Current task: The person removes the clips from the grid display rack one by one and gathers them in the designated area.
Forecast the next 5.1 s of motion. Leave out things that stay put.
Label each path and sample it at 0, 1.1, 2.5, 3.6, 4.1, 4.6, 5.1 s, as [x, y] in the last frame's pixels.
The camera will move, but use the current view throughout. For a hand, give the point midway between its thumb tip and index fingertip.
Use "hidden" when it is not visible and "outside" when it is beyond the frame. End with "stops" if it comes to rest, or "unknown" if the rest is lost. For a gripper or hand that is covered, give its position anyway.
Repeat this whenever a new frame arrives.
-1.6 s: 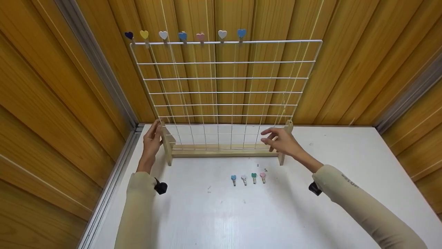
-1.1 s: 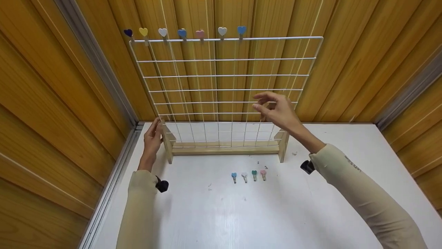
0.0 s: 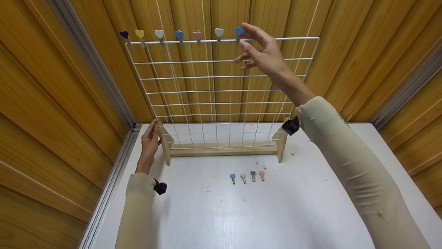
blue heart clip: [238, 33] [239, 33] [273, 87] [272, 131] [271, 155] [271, 169] [270, 174]
right hand: [245, 36] [239, 35] [273, 91] [274, 134] [274, 157] [274, 171] [272, 176]

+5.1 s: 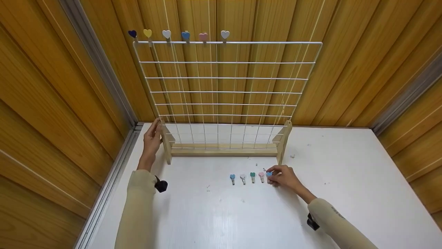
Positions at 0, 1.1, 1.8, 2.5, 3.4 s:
right hand: [271, 177] [272, 176] [262, 145] [236, 54] [226, 36]

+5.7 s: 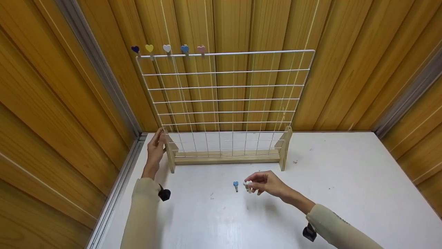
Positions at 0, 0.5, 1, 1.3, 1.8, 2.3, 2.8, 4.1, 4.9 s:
white heart clip: [249, 185] [250, 198] [248, 208] [246, 207] [239, 200] [238, 198] stops
right hand: [250, 186] [252, 201] [250, 210] [248, 209] [242, 202] [240, 198] [240, 198] [237, 162] [226, 110]

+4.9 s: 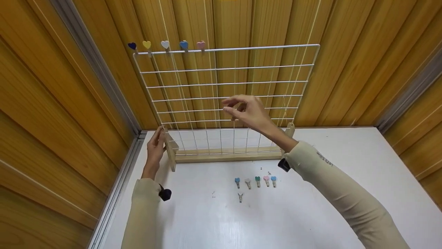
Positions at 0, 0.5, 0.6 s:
right hand: [227, 108] [218, 79] [216, 68]

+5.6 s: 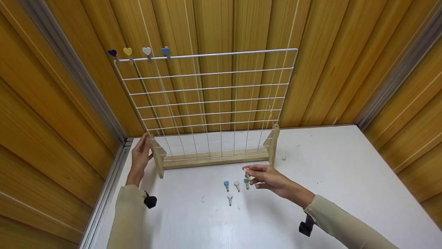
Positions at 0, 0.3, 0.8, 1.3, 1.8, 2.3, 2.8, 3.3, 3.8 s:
pink heart clip: hidden [247, 182] [249, 190] [242, 197] stops

